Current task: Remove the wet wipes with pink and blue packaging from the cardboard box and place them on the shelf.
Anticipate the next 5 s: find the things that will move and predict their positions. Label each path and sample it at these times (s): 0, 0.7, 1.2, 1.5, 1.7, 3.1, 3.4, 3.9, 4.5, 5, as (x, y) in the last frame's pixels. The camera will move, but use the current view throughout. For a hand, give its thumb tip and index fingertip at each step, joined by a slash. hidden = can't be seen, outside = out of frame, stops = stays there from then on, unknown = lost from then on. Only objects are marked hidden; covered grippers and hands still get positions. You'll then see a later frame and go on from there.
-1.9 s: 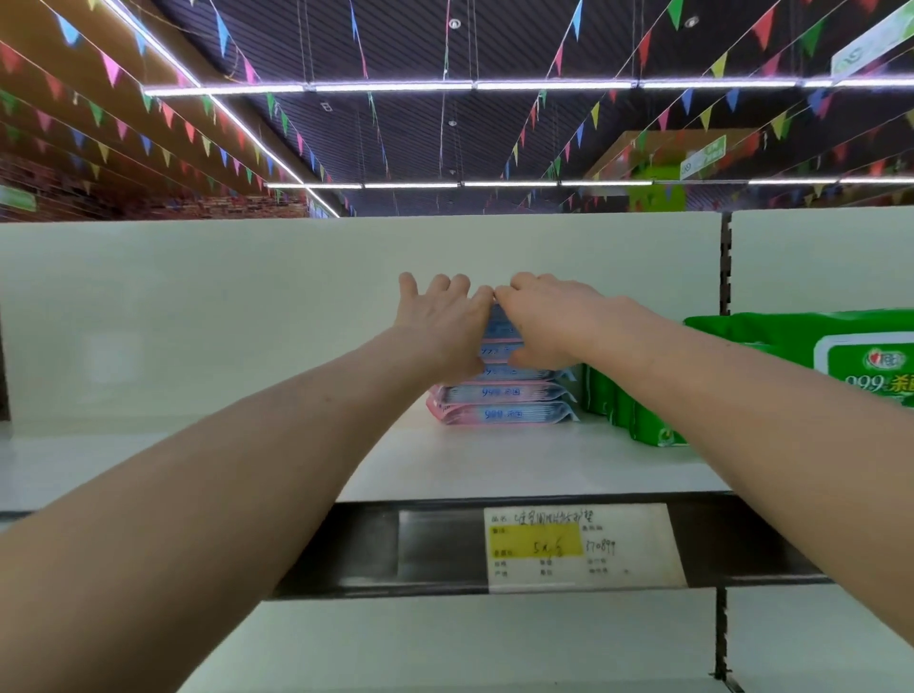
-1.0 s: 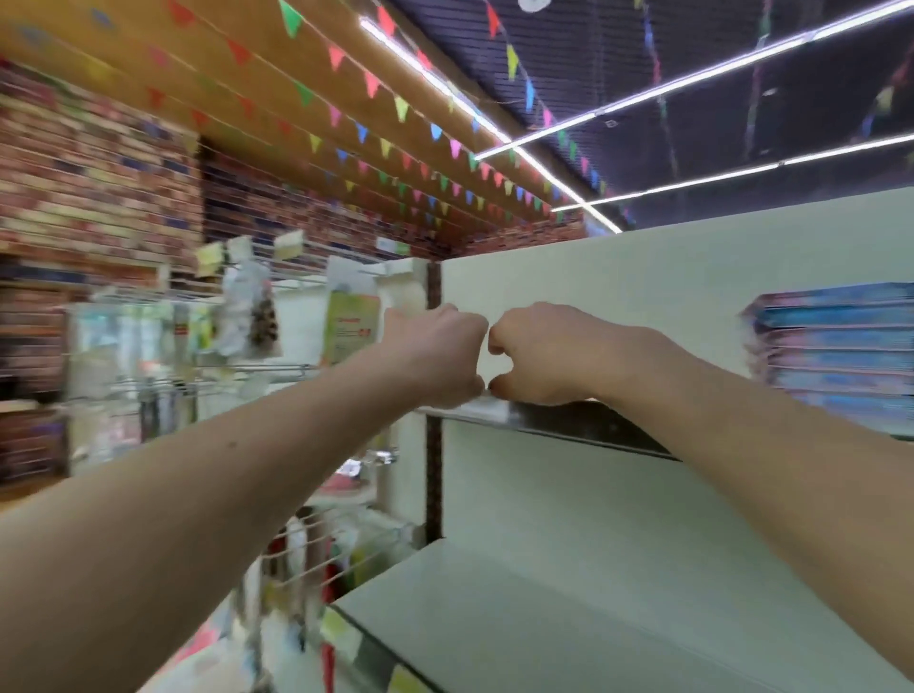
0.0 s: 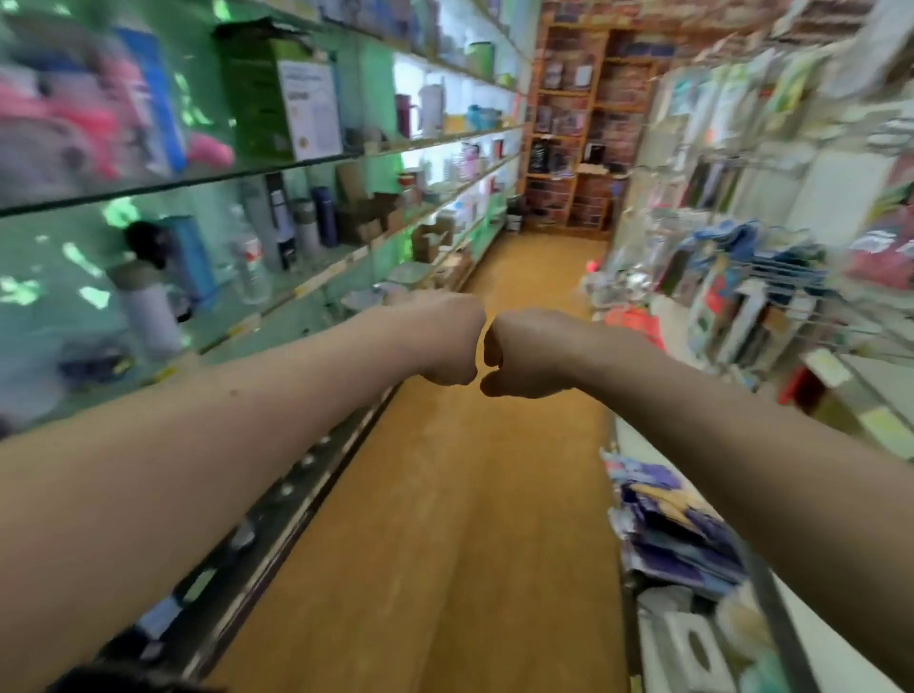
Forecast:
pink and blue wet wipes pack: hidden outside outside outside outside outside outside (212, 480) (673, 243) outside
pink and blue wet wipes pack: hidden outside outside outside outside outside outside (271, 457) (775, 239) outside
left hand: (470, 368)/(468, 347) outside outside outside outside outside outside (215, 480)/(223, 464) (704, 241)/(699, 237) outside
right hand: (477, 383)/(481, 358) outside outside outside outside outside outside/(48, 677) (194, 464)/(261, 460) (728, 213)/(769, 244) outside

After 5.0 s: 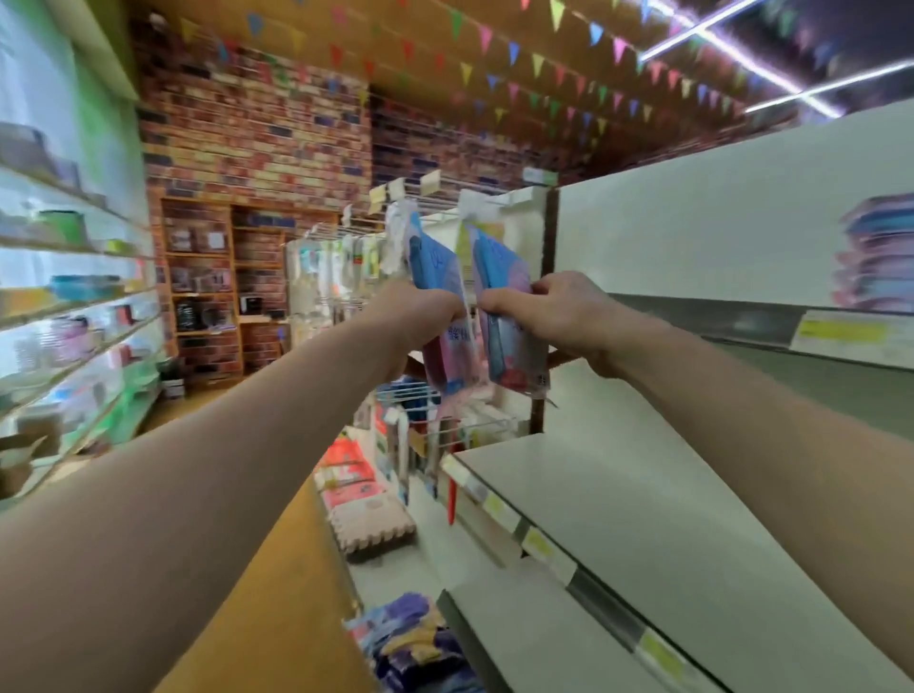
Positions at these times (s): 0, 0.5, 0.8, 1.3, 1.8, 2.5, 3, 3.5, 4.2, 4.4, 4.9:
pink and blue wet wipes pack: (441, 312) (590, 230) (699, 205) (777, 210) (767, 192) (800, 156) (857, 130) outside outside outside outside
pink and blue wet wipes pack: (510, 314) (648, 225) (762, 194) (855, 226) (827, 180) outside outside outside stops
left hand: (458, 313)/(451, 314) (604, 229)/(600, 231) (716, 199)/(711, 203) (830, 164)/(816, 206) (788, 168)/(779, 182) (801, 134)/(792, 147) (848, 110)/(838, 123) outside/(898, 108) (886, 147)/(873, 170) (911, 133)/(879, 158) outside
right hand: (476, 296)/(495, 312) (616, 208)/(651, 214) (719, 183)/(759, 191) (809, 220)/(832, 234) (834, 217)/(824, 183) outside outside outside outside outside outside

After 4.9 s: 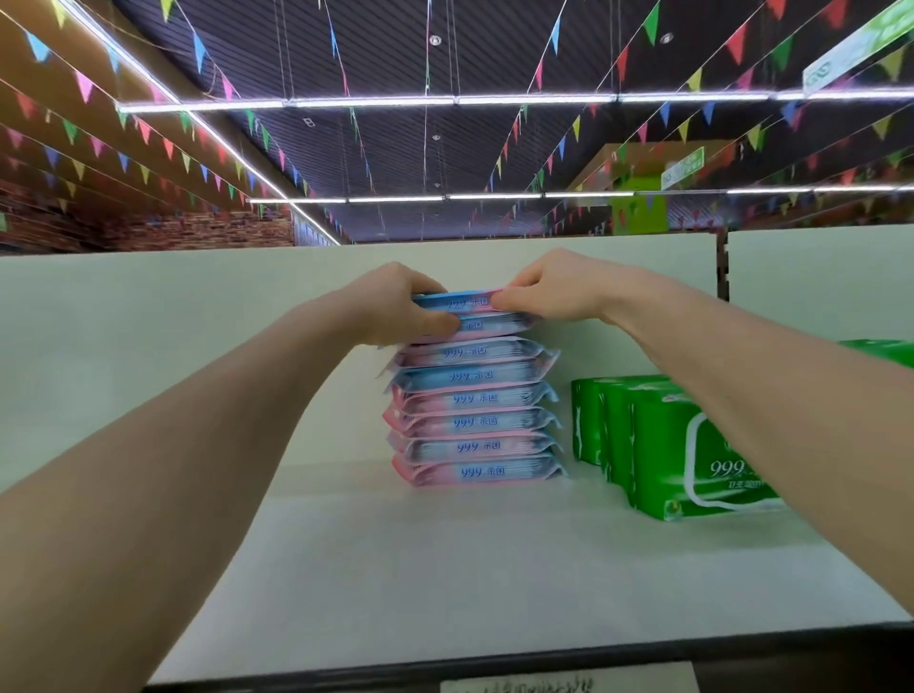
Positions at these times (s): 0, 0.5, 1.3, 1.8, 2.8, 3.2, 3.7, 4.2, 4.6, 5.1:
left hand: (462, 315)/(457, 308) (475, 315)/(477, 308) (471, 309)/(465, 303) (466, 310)/(459, 314) (414, 378)/(406, 329) (407, 463)/(381, 356) (379, 296)/(358, 369) (424, 303)/(452, 378) (450, 306)/(472, 378) (426, 313)/(394, 350)
right hand: (485, 293)/(499, 314) (499, 295)/(487, 310) (488, 314)/(481, 305) (486, 303)/(478, 303) (460, 398)/(445, 380) (454, 477)/(445, 465) (514, 449)/(511, 441) (513, 421)/(521, 427) (531, 421)/(550, 426) (493, 398)/(501, 406)

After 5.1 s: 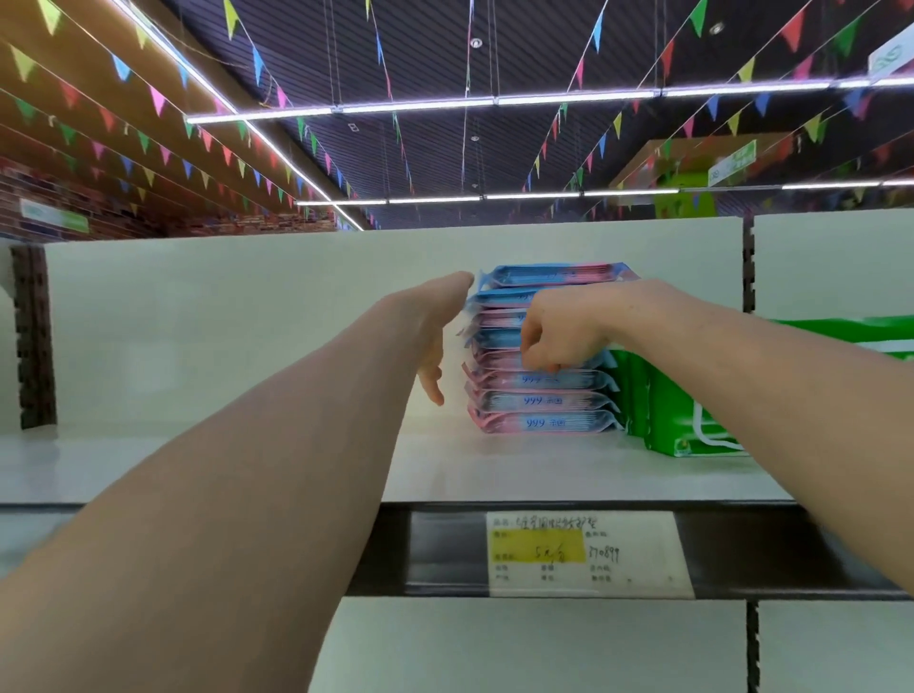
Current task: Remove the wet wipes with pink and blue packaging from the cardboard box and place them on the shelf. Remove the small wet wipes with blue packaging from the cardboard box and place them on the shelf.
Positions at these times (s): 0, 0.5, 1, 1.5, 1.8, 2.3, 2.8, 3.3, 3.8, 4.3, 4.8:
pink and blue wet wipes pack: (554, 274) (542, 273) (522, 276) (518, 279) (530, 277) (530, 277) hidden hidden hidden hidden hidden
left hand: (473, 283)/(443, 318) (511, 280)/(514, 269) (490, 269)/(479, 276) (487, 291)/(484, 272) (434, 299)/(448, 278) (134, 304)/(172, 286) unknown
right hand: (529, 354)/(536, 364) (579, 271)/(559, 266) (557, 267)/(538, 264) (547, 297)/(527, 283) (496, 313)/(485, 310) (150, 332)/(143, 303) unknown

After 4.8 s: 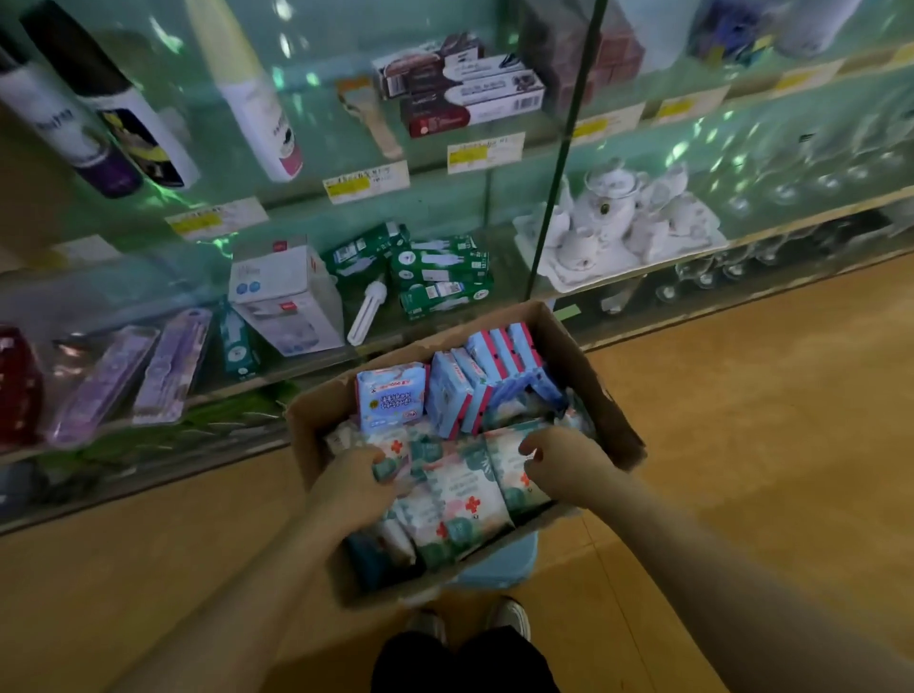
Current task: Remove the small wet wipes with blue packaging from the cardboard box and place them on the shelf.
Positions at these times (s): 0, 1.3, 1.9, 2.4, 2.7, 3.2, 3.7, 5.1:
small blue wet wipes pack: (391, 396) (388, 394) (409, 414) (485, 411) (496, 437) (428, 376) (484, 379) hidden
small blue wet wipes pack: (447, 391) (441, 384) (473, 399) (584, 380) (517, 374) (494, 367) (538, 344) hidden
left hand: (400, 481)/(387, 458) (386, 406)/(376, 397) (406, 397)/(410, 403) (477, 392)/(490, 392) (488, 369)/(508, 390) (458, 297)/(512, 357) (519, 340)/(508, 329) unknown
right hand: (527, 456)/(517, 443) (418, 408)/(448, 405) (492, 387)/(484, 395) (594, 351)/(616, 349) (493, 326)/(518, 342) (497, 389)/(509, 338) (527, 330)/(507, 345) unknown

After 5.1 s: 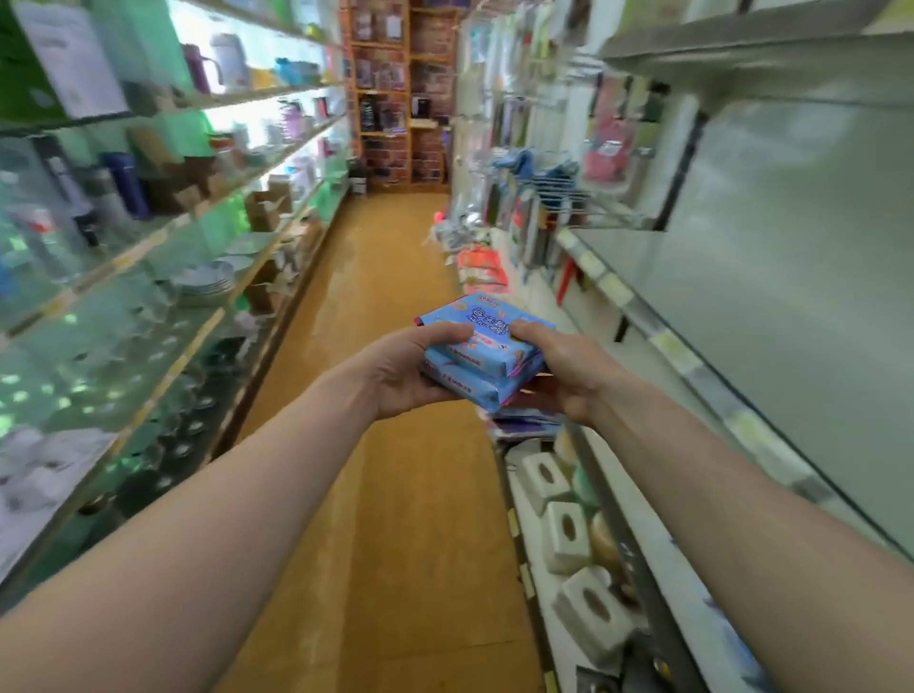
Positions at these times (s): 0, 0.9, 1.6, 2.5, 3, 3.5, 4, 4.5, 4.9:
small blue wet wipes pack: (471, 377) outside hidden hidden hidden hidden hidden hidden hidden
small blue wet wipes pack: (486, 333) outside hidden hidden hidden hidden hidden hidden hidden
left hand: (475, 336)/(479, 339) outside outside unknown
right hand: (501, 331)/(499, 345) outside unknown

